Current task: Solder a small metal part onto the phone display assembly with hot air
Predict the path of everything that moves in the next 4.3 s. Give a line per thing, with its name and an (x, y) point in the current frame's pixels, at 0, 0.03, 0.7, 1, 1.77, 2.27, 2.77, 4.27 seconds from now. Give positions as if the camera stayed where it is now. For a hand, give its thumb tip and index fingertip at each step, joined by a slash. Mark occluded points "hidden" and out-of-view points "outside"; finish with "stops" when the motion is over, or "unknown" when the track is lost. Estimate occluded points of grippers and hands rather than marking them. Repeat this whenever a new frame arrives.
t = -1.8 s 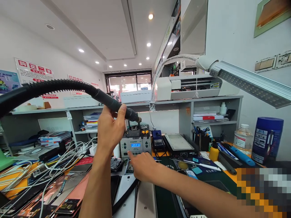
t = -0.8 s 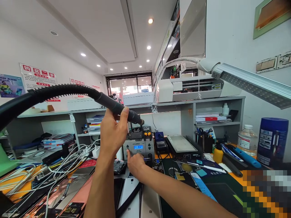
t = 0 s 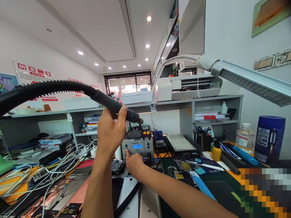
black hot air gun handpiece: (117, 108) (117, 108) (119, 108) (121, 108) (118, 108) (119, 107) (120, 108) (125, 109)
left hand: (126, 106)/(124, 110) (126, 106)/(124, 110) (129, 106)/(126, 111) (131, 106)/(127, 111) (127, 105)/(124, 109) (128, 106)/(125, 109) (129, 106)/(126, 111) (134, 107)/(130, 112)

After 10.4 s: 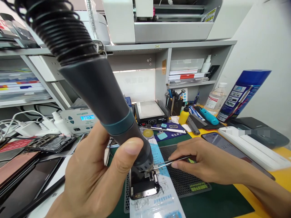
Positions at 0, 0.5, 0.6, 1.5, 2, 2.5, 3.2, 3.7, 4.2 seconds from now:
black hot air gun handpiece: (119, 122) (118, 122) (118, 122) (117, 124) (118, 124) (119, 127) (116, 127) (118, 130) (116, 131)
left hand: (132, 138)/(140, 134) (131, 141)/(137, 131) (131, 141)/(137, 130) (133, 140)/(138, 133) (133, 144)/(138, 135) (131, 148)/(138, 136) (131, 145)/(137, 134) (130, 147)/(139, 136) (131, 150)/(137, 138)

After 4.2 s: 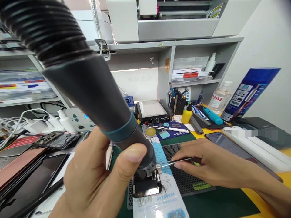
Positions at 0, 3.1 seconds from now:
black hot air gun handpiece: (120, 127) (64, 57)
metal tweezers: (175, 162) (180, 146)
left hand: (135, 146)/(141, 134) (75, 52)/(65, 51)
right hand: (176, 165)/(172, 167) (185, 155)/(185, 157)

